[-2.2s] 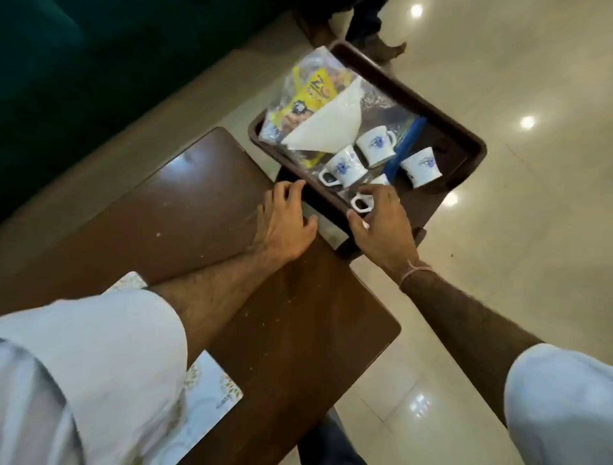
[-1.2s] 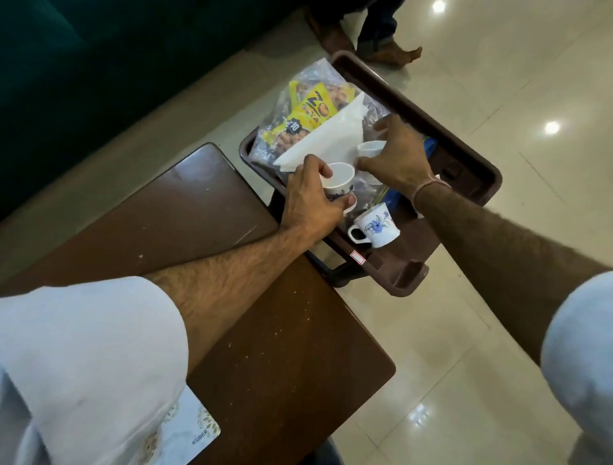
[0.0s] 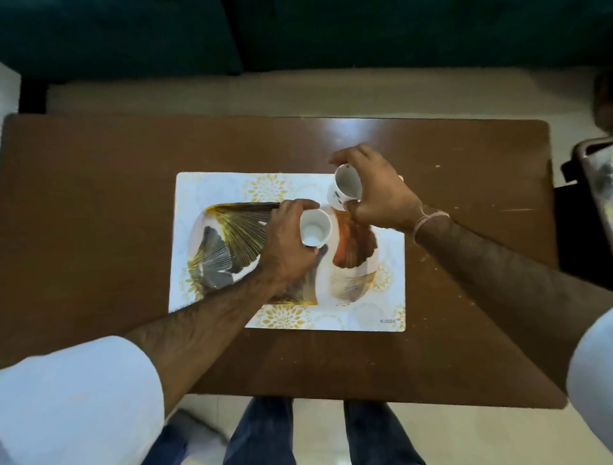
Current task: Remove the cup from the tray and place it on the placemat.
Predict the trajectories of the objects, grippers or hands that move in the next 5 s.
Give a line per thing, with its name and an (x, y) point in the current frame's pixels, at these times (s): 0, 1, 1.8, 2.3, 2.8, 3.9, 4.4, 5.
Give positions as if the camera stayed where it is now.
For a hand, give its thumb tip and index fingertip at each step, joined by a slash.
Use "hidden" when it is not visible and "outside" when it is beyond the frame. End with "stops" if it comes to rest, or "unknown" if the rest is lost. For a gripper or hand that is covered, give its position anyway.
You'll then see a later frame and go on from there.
white cup with blue flower: (314, 228) (257, 270) stops
white cup with blue flower: (346, 186) (264, 231) stops
white cup with blue flower: outside outside outside outside outside outside outside (386, 236)
white cup with blue flower: outside outside outside outside outside outside outside (425, 200)
left hand: (327, 247)/(315, 209) (270, 292)/(233, 249) (254, 284)/(227, 235) (360, 200)/(355, 170) (562, 210)/(561, 184) outside outside (412, 243)/(378, 216)
right hand: (349, 206)/(334, 163) (278, 255)/(250, 210) (289, 253)/(265, 200) (396, 198)/(402, 167) (606, 210)/outside outside outside (401, 219)/(425, 186)

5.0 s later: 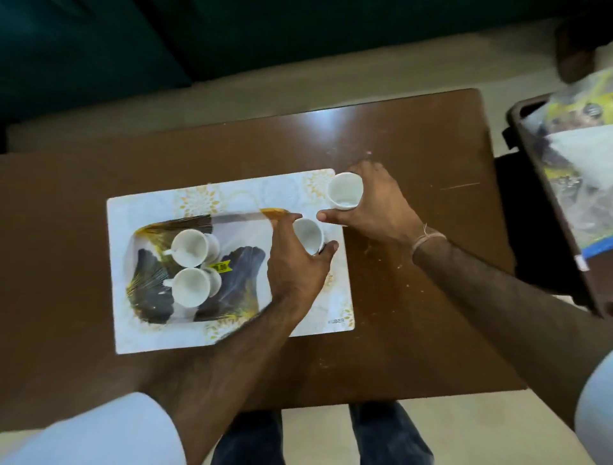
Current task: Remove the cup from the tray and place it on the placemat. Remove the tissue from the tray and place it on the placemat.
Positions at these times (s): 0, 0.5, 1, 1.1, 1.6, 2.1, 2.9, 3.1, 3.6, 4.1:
white cup with blue flower: (307, 236) (236, 282) (239, 285) (235, 281) (242, 277) (228, 285) stops
white cup with blue flower: (345, 192) (239, 234) (240, 236) (240, 237) (246, 236) (234, 243) stops
left hand: (338, 239)/(301, 216) (263, 281)/(227, 267) (273, 296)/(226, 278) (272, 298)/(225, 276) (184, 291)/(179, 257) (191, 278)/(193, 265) (206, 245)/(194, 220) (248, 227)/(240, 200) (444, 188)/(439, 159) outside
right hand: (319, 216)/(347, 177) (223, 261)/(241, 218) (226, 259)/(244, 215) (229, 256)/(246, 212) (247, 270)/(245, 245) (227, 269)/(231, 251) (216, 264)/(232, 235) (262, 230)/(279, 209) (474, 182)/(485, 171) outside

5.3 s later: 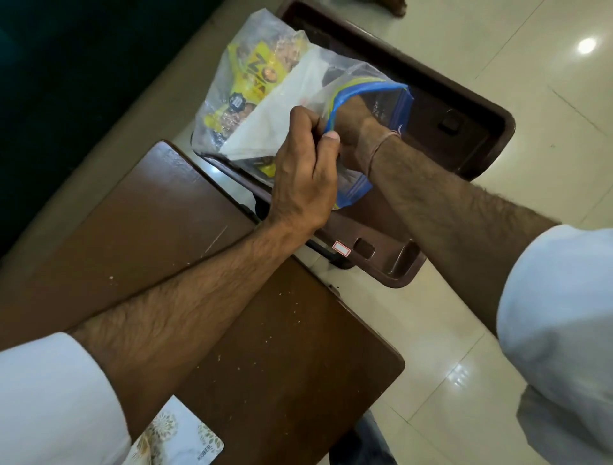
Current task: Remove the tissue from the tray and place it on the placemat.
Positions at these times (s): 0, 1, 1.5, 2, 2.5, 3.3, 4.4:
folded white tissue: (280, 115) (307, 272) (123, 418) outside outside outside (131, 424)
clear zip bag with blue seal: (297, 105) (319, 112) stops
left hand: (328, 134)/(322, 138) (280, 334)/(253, 288) (92, 453)/(45, 455) outside outside outside (156, 421)/(140, 393)
right hand: (330, 115)/(326, 114) (313, 264)/(314, 237) (97, 442)/(38, 413) outside outside/(89, 437) outside/(85, 463) (130, 380)/(135, 360)

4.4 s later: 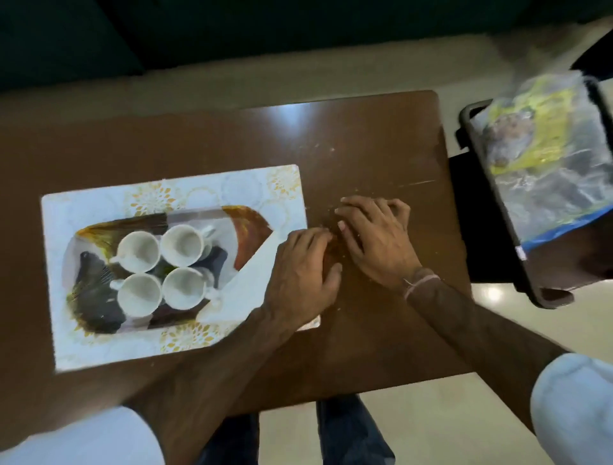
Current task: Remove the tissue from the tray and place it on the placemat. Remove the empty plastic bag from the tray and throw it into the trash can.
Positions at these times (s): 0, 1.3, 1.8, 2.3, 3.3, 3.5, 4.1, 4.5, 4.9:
clear zip bag with blue seal: (546, 158) (550, 148) (552, 151) (529, 175) (509, 73) (517, 64) outside hidden hidden
yellow Zoff soya chunks packet: (522, 136) (522, 136) (539, 160) (558, 186) (566, 185) (564, 187) (564, 187) (564, 187) hidden
yellow Zoff soya chunks packet: (572, 116) (572, 116) (605, 137) outside outside outside outside outside hidden
left hand: (340, 264)/(331, 238) (602, 172)/(594, 173) (574, 107)/(571, 97) (541, 138)/(531, 106) (469, 61)/(489, 49) (488, 44)/(505, 29) outside unknown
right hand: (344, 223)/(340, 214) (601, 189)/outside unknown

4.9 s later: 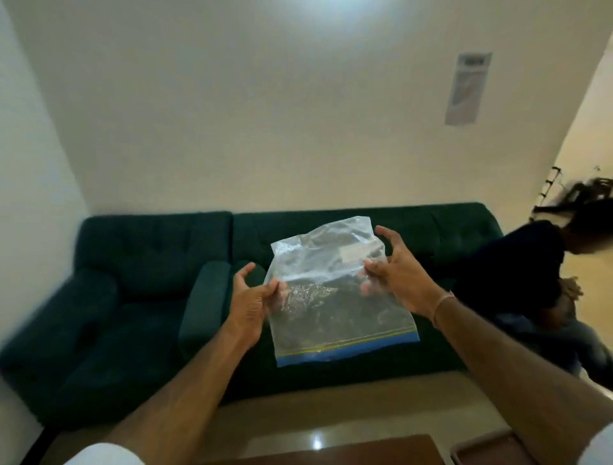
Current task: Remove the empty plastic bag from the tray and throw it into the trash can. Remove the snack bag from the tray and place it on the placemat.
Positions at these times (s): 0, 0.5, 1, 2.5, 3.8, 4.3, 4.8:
clear zip bag with blue seal: (335, 292) (177, 259) (25, 307) outside outside outside hidden
left hand: (277, 287)/(258, 267) (110, 242)/(120, 226) (68, 279)/(81, 266) outside outside outside outside
right hand: (367, 268)/(370, 236) (239, 235)/(246, 215) (69, 224)/(85, 146) outside outside outside outside

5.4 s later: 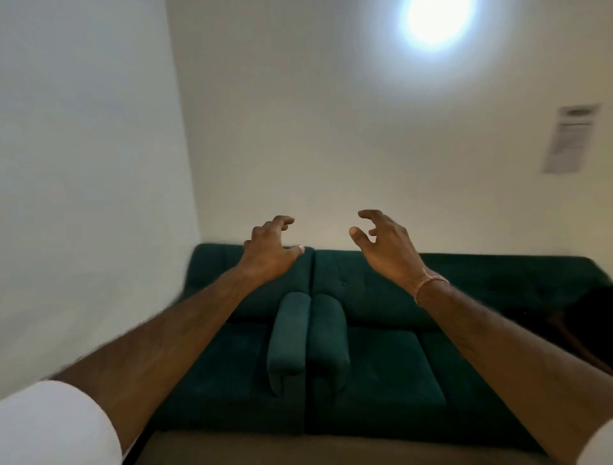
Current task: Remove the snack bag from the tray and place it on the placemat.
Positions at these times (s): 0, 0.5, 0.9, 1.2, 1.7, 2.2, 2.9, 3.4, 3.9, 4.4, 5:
left hand: (304, 247)/(292, 219) (492, 336)/(478, 307) outside/(606, 433) outside outside outside outside outside outside outside outside
right hand: (352, 228)/(359, 212) (559, 335)/(563, 323) outside outside outside outside outside outside outside outside outside

